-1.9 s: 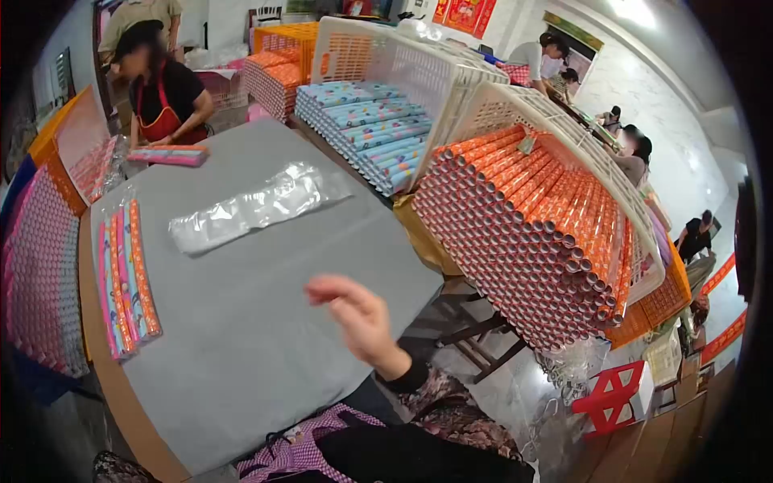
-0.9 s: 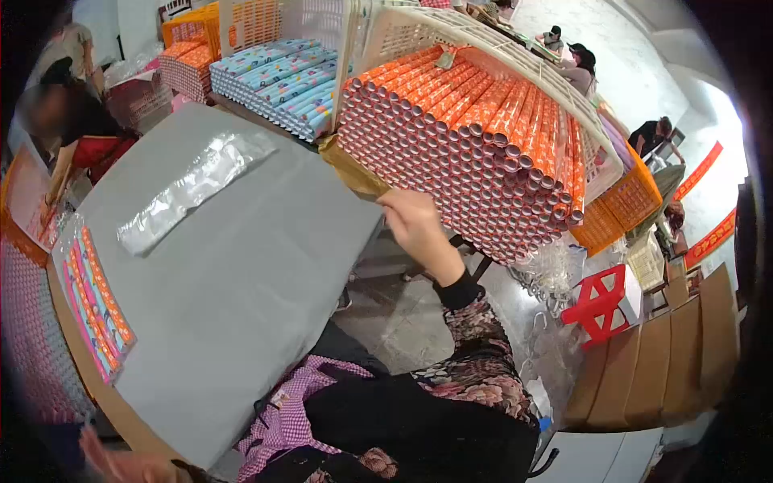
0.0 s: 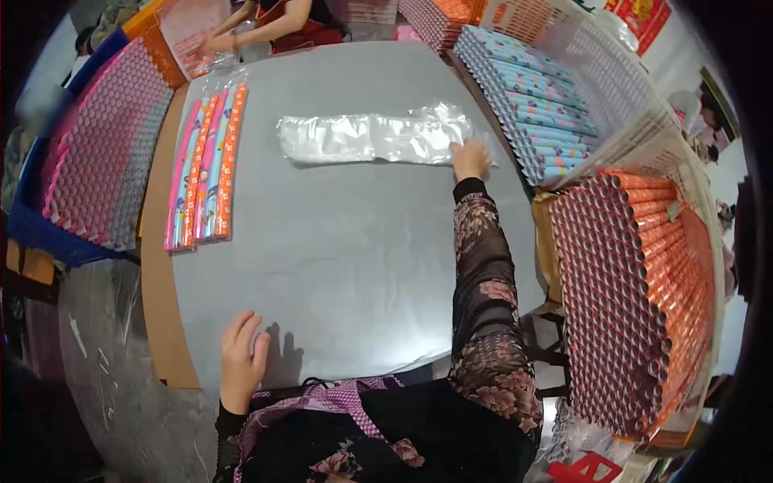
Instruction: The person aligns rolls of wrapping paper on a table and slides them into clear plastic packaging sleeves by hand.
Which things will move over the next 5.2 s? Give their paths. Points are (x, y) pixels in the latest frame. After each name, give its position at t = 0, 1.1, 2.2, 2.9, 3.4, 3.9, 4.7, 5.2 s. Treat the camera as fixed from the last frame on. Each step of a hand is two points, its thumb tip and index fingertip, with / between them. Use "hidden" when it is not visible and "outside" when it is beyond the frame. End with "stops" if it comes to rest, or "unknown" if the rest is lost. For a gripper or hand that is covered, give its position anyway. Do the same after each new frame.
clear plastic sleeve: (380, 136) (287, 307) (325, 258) (305, 251) (310, 233) (275, 210) (265, 220) (265, 220)
left hand: (260, 335)/(256, 319) (272, 318)/(276, 305) (223, 301)/(223, 294) (201, 290)/(199, 291) (232, 265)/(230, 242) (273, 269)/(274, 251) (262, 308)/(261, 287) (266, 322)/(266, 298)
right hand: (458, 140)/(467, 143) (301, 349)/(318, 344) (396, 216)/(399, 218) (401, 218)/(399, 218) (382, 203)/(392, 210) (576, 224)/(578, 219) (664, 308)/(662, 310) (704, 352)/(712, 348)

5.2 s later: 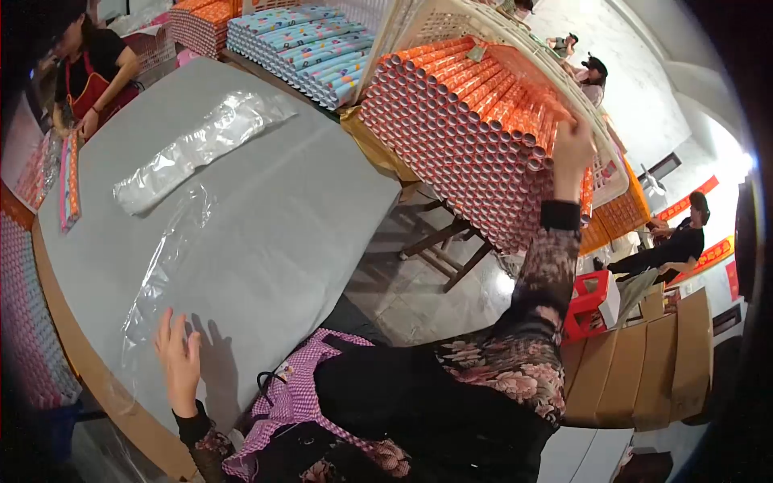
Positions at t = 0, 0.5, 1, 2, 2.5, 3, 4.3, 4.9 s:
orange wrapping paper roll: (550, 106) (359, 88) (174, 262) (126, 333) (217, 300) (244, 259) (253, 276) (251, 278)
left hand: (191, 337)/(179, 318) (245, 235)/(224, 184) (160, 290)/(152, 272) (154, 330)/(130, 312) (203, 342)/(189, 332) (195, 332)/(186, 321) (196, 336)/(188, 323) (197, 337)/(189, 328)
right hand: (564, 118)/(574, 113) (521, 180)/(512, 158) (343, 195)/(326, 190) (217, 275)/(191, 261) (253, 273)/(237, 265) (263, 255)/(249, 243) (303, 62)/(297, 56) (295, 74)/(280, 66)

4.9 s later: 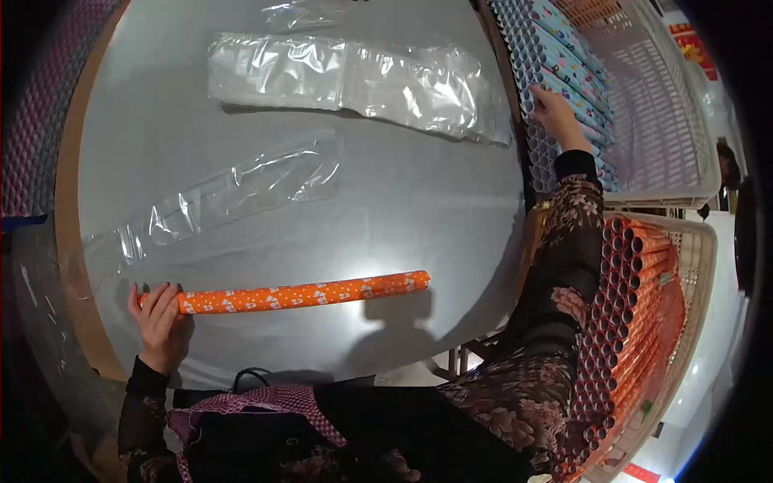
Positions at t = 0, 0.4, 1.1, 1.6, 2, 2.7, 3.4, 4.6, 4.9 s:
orange wrapping paper roll: (284, 297) (283, 298) (258, 307) (226, 343) (225, 339) (219, 342) (248, 333) (215, 310) (211, 314)
light blue wrapping paper roll: (574, 111) (566, 103) (247, 218) (207, 341) (204, 342) (202, 346) (226, 341) (199, 303) (179, 283)
left hand: (178, 311)/(175, 296) (177, 310)/(176, 296) (185, 313)/(179, 300) (192, 340)/(188, 335) (197, 338)/(193, 333) (193, 338)/(189, 335) (198, 331)/(185, 313) (209, 307)/(193, 283) (204, 293)/(190, 277)
right hand: (535, 114)/(530, 87) (537, 118)/(525, 98) (288, 205)/(254, 192) (155, 287)/(155, 270) (155, 292)/(154, 270) (154, 291)/(156, 278) (222, 322)/(206, 286) unknown

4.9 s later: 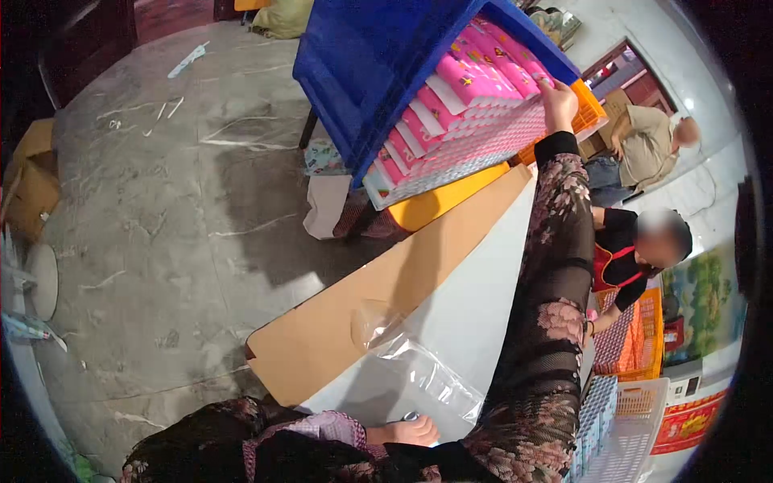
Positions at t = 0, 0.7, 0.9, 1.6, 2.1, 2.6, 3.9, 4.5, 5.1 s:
orange wrapping paper roll: (430, 455) (430, 457) (431, 457) (440, 475) (443, 475) (445, 481) (443, 479) (438, 472) (439, 473)
light blue wrapping paper roll: (414, 418) (439, 452) (440, 451) (449, 464) (453, 468) (454, 470) (452, 462) stops
pink wrapping paper roll: (517, 53) (531, 67) (532, 66) (580, 324) (501, 481) (464, 481) (468, 479) (476, 461) (460, 452)
left hand: (423, 437)/(437, 430) (418, 451)/(431, 432) (418, 448)/(428, 431) (412, 452)/(431, 438) (414, 450)/(436, 436) (413, 454)/(447, 443) (408, 459)/(434, 452) (412, 450)/(431, 438) (415, 453)/(433, 441)
right hand: (537, 75)/(549, 80) (558, 115)/(562, 113) (557, 118)/(563, 118) (563, 438)/(555, 434) outside (429, 467)/(416, 458) (455, 475)/(482, 462) (470, 463)/(478, 453) (451, 444)/(458, 433)

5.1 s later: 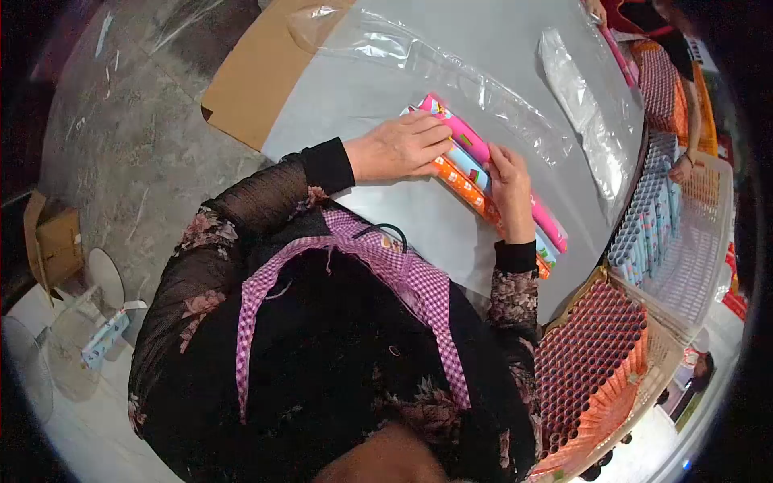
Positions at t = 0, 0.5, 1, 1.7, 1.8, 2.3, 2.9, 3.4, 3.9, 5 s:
clear plastic sleeve: (444, 70) (444, 70) (444, 70) (444, 70) (444, 70) (444, 70) (426, 89) (470, 119) (428, 84) (408, 118)
orange wrapping paper roll: (476, 198) (472, 194) (477, 197) (479, 201) (481, 202) (505, 226) (523, 240) (523, 244) (529, 248) (526, 250)
light blue wrapping paper roll: (481, 181) (475, 175) (481, 179) (489, 186) (491, 187) (514, 214) (533, 231) (532, 232) (538, 238) (535, 238)
pink wrapping paper roll: (499, 167) (487, 161) (492, 166) (501, 173) (503, 174) (525, 204) (541, 220) (542, 221) (547, 226) (545, 229)
left hand: (433, 171)/(448, 144) (428, 171)/(445, 144) (431, 172)/(448, 145) (419, 169)/(453, 118) (420, 168)/(454, 120) (445, 163)/(468, 126) (442, 155)/(449, 135) (438, 72)/(440, 66) (522, 140)/(522, 133) (518, 166)/(499, 156)
right hand: (488, 163)/(489, 142) (482, 165)/(482, 140) (449, 197)/(484, 143) (452, 199)/(486, 147) (448, 197)/(487, 139) (444, 182)/(470, 144) (485, 199)/(507, 165) (486, 203)/(507, 173) stops

